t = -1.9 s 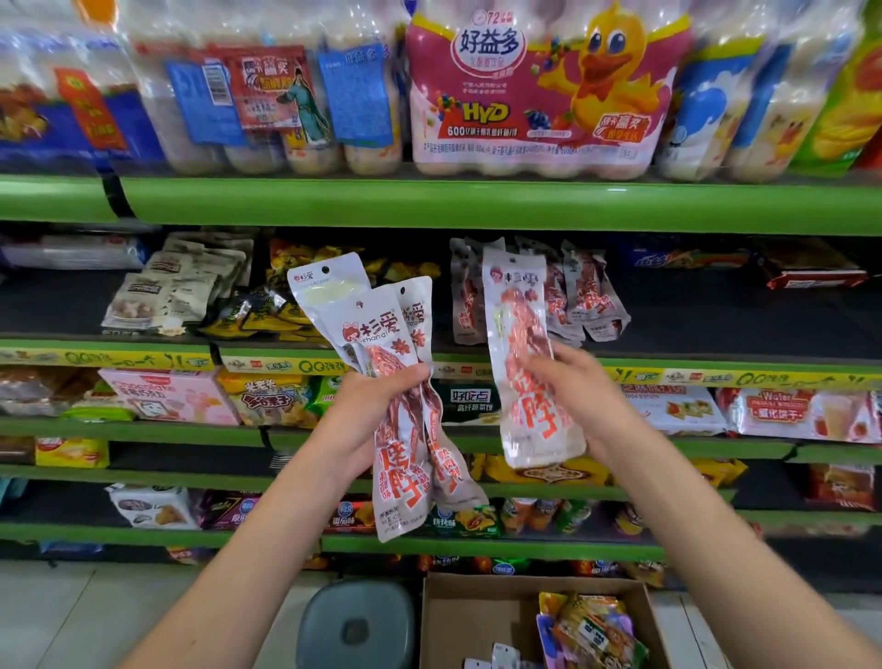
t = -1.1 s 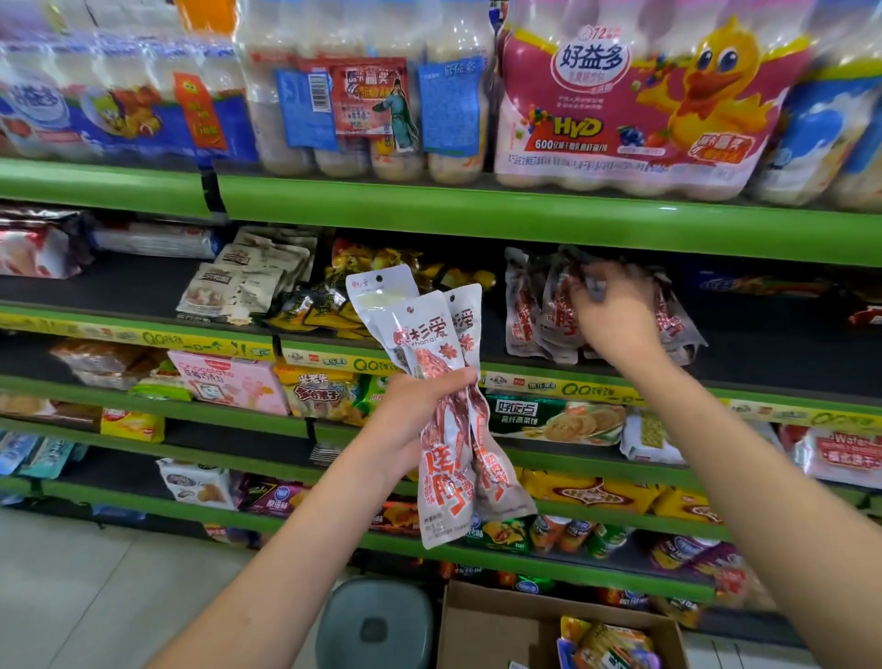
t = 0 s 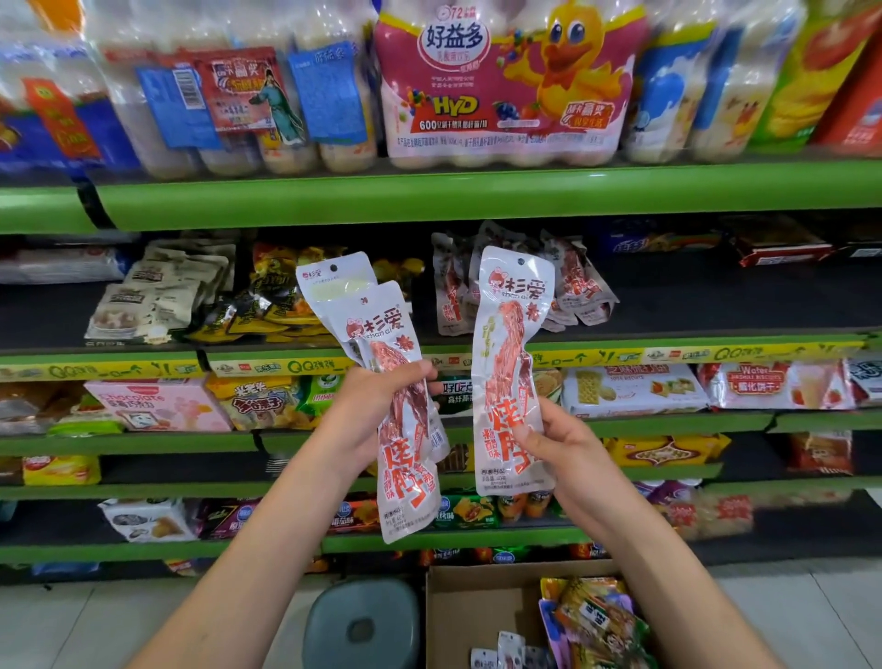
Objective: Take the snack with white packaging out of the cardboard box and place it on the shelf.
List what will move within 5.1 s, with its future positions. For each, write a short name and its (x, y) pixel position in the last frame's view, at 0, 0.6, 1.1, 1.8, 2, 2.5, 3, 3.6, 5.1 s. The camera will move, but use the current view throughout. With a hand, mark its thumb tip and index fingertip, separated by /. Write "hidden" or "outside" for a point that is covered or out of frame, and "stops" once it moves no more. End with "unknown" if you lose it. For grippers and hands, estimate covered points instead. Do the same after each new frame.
white snack packet with red print: (510, 370) (513, 368) (511, 366) (551, 271) (528, 272) stops
white snack packet with red print: (397, 411) (402, 411) (407, 405) (391, 404) (390, 403) (437, 398) (466, 403) (523, 381) (493, 378)
white snack packet with red print: (347, 310) (354, 311) (358, 311) (335, 306) (330, 304) (380, 300) (417, 341) (423, 379) (430, 370)
left hand: (429, 367)/(428, 368) (436, 367)/(435, 369) (437, 361)/(438, 366) (420, 358)/(422, 362) (417, 357)/(421, 361) (456, 357)/(461, 354) (480, 350)/(484, 362) (401, 333)/(463, 365) (468, 391)/(465, 361)
right hand: (511, 430)/(494, 405) (515, 478)/(492, 405) (521, 469)/(494, 406) (573, 289)/(562, 268) (567, 292)/(573, 277) (471, 406)/(481, 357) (489, 410)/(491, 429) (541, 395)/(543, 417) (521, 406)/(514, 417)

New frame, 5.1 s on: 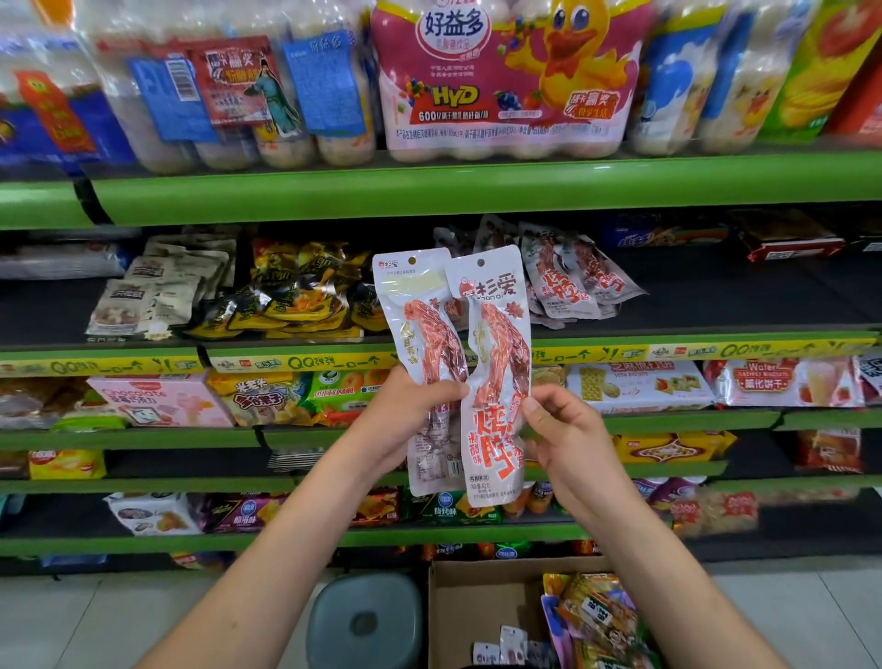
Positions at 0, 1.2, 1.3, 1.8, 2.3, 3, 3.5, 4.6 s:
white snack packet with red print: (495, 375) (564, 280) (564, 280) (564, 280) (564, 280) (564, 280) (564, 280) hidden
white snack packet with red print: (430, 367) (414, 340) (438, 339) (485, 379) (478, 384) (480, 383) (471, 305) (481, 286)
left hand: (469, 388)/(466, 358) (407, 291)/(440, 313) (442, 291)/(460, 322) (449, 286)/(461, 297) (444, 283)/(453, 292) (446, 283)/(454, 290) (464, 289)/(474, 300) (503, 255)/(484, 256)
right hand: (523, 404)/(515, 414) (423, 411)/(434, 350) (415, 458)/(434, 368) (504, 451)/(491, 467) (498, 457)/(482, 468) (500, 455)/(483, 463) (491, 347)/(481, 355) (570, 277)/(569, 261)

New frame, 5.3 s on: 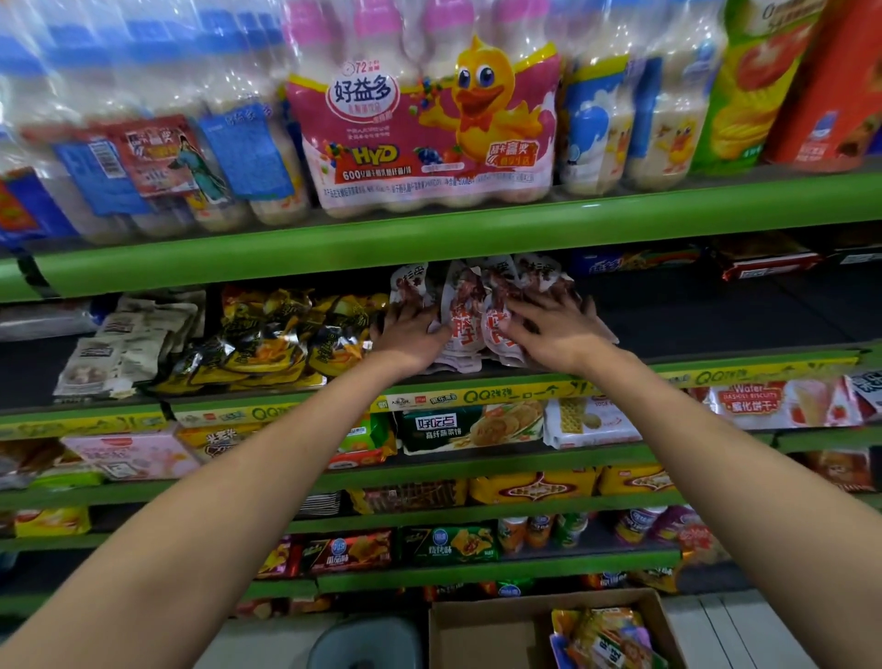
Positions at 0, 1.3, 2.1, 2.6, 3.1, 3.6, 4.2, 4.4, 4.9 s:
white snack packet with red print: (413, 303) (438, 291) (437, 313) (441, 299) stops
left hand: (451, 322)/(436, 305) (424, 286)/(428, 285) (422, 302)/(420, 289) (478, 318)/(477, 304) (485, 323)/(473, 317) (481, 334)/(476, 313) (487, 348)/(490, 324) (477, 407)/(486, 401) (498, 648)/(504, 656)
right hand: (501, 320)/(505, 296) (512, 317)/(525, 300) (488, 304)/(499, 296) (505, 329)/(513, 302) (504, 332)/(511, 312) (511, 357)/(515, 334) (508, 359)/(508, 331) (542, 412)/(539, 386) outside/(569, 663)

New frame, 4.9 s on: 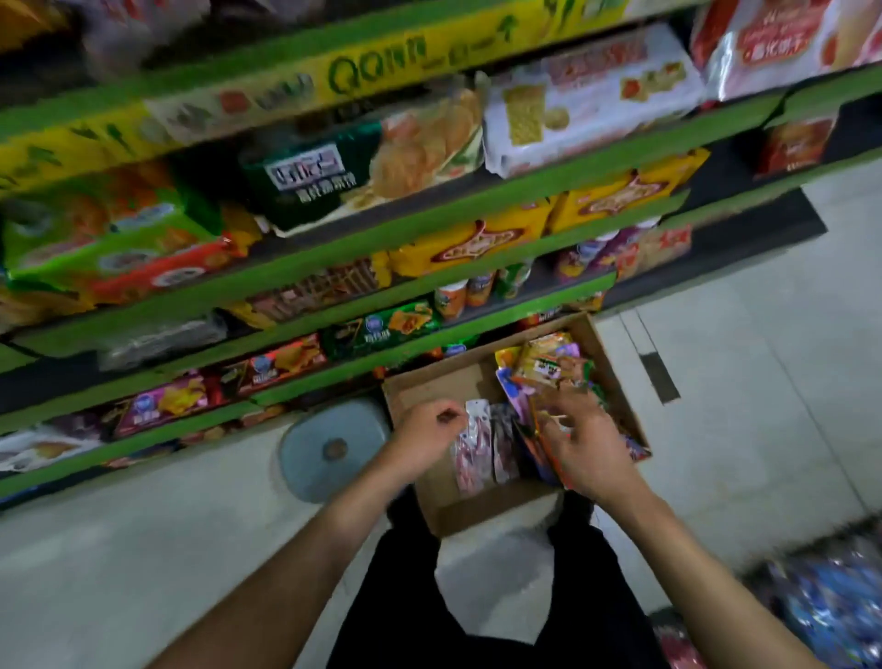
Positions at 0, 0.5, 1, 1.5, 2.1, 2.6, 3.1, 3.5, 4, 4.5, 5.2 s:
white snack packet with red print: (463, 458) (463, 458) (461, 453) (466, 445) (487, 428) (561, 365) (590, 297) (510, 264) (464, 279) (425, 270) (416, 280)
white snack packet with red print: (480, 444) (480, 444) (480, 444) (476, 441) (531, 417) (672, 391) (608, 293) (483, 99) (438, 50) outside outside
white snack packet with red print: (504, 441) (504, 441) (501, 437) (482, 441) (538, 435) (655, 386) (687, 304) (640, 260) (551, 238) (506, 220) (499, 235)
left hand: (460, 420)/(467, 423) (484, 465)/(490, 467) (472, 460)/(460, 459) (474, 450)/(478, 451) (498, 426)/(509, 419) (571, 368)/(586, 359) (605, 299)/(571, 273) (536, 254)/(503, 219) (525, 178)/(496, 174) (456, 160)/(475, 152) (459, 174)/(471, 172)
right hand: (547, 426)/(536, 413) (535, 458)/(526, 457) (489, 453)/(500, 452) (471, 456)/(469, 447) (516, 453)/(513, 439) (623, 418)/(607, 395) (674, 264)/(603, 272) (627, 318)/(596, 260) (573, 260)/(561, 280) (538, 296)/(559, 304) (543, 316)/(546, 301)

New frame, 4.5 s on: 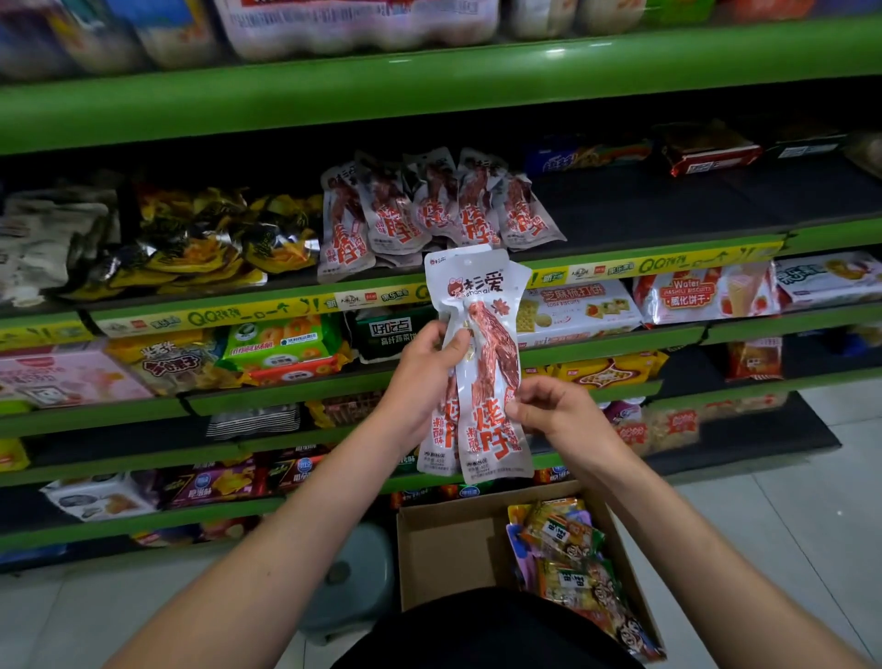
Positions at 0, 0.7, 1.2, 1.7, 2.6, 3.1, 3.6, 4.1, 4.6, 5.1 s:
white snack packet with red print: (444, 386) (438, 391) (438, 393) (439, 388) (436, 392) (423, 356) (370, 320) (348, 297) (409, 289) (374, 292)
white snack packet with red print: (441, 283) (442, 286) (439, 287) (439, 280) (435, 284) (385, 240) (298, 245) (270, 217) (438, 284) (454, 284)
white snack packet with red print: (489, 366) (485, 373) (485, 375) (486, 373) (485, 378) (454, 329) (465, 209) (457, 190) (439, 138) (439, 138)
left hand: (466, 334)/(476, 331) (467, 340)/(473, 340) (469, 342)/(472, 342) (470, 343)/(472, 336) (466, 348)/(470, 341) (440, 285)/(442, 285) (348, 267)/(357, 270) (324, 242)/(332, 251) (415, 267)/(395, 242) (369, 257)/(353, 237)
right hand: (503, 409)/(507, 409) (507, 423)/(502, 407) (510, 427)/(507, 410) (513, 425)/(508, 409) (507, 430)/(504, 414) (468, 377)/(474, 364) (487, 222)/(485, 222) (479, 186)/(480, 190) (410, 304)/(397, 292) (461, 338)/(446, 310)

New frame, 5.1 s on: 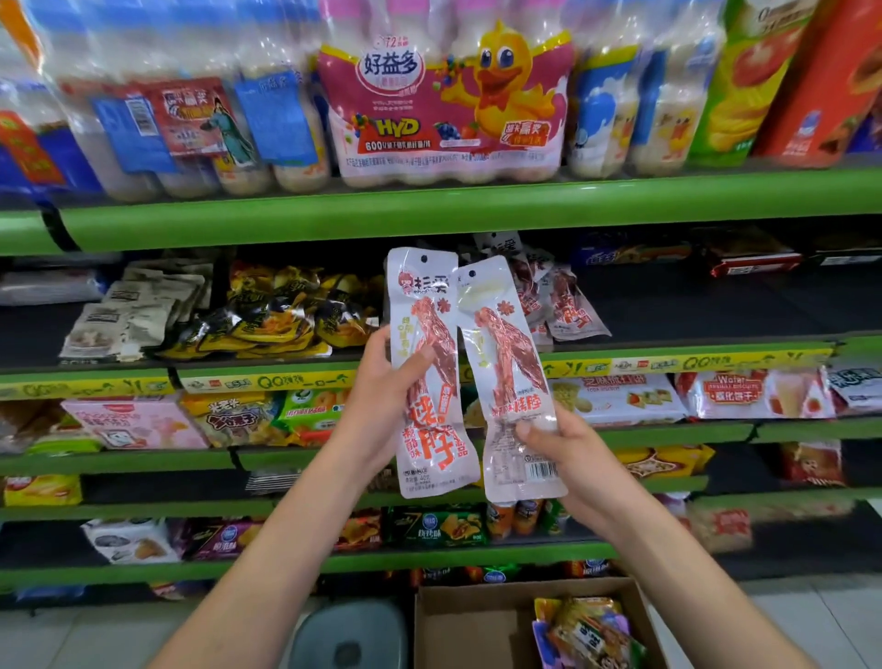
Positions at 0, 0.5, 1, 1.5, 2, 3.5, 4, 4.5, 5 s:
white snack packet with red print: (429, 372) (460, 391) (449, 381) (458, 387) (471, 388) (452, 341) (447, 272) (409, 277) (405, 296)
white snack packet with red print: (509, 378) (510, 386) (527, 388) (531, 387) (545, 386) (575, 340) (532, 278) (476, 283) (462, 285)
left hand: (431, 345)/(417, 325) (472, 369)/(462, 340) (442, 363)/(447, 333) (453, 371)/(459, 341) (467, 372)/(474, 343) (456, 328)/(459, 323) (440, 243)/(438, 241) (393, 257)/(395, 256) (405, 271)/(407, 282)
right hand: (511, 427)/(497, 399) (496, 441)/(521, 360) (533, 399)/(534, 386) (556, 384)/(544, 392) (570, 381)/(556, 389) (590, 328)/(579, 330) (542, 245)/(540, 250) (459, 276)/(475, 264) (456, 287)/(473, 273)

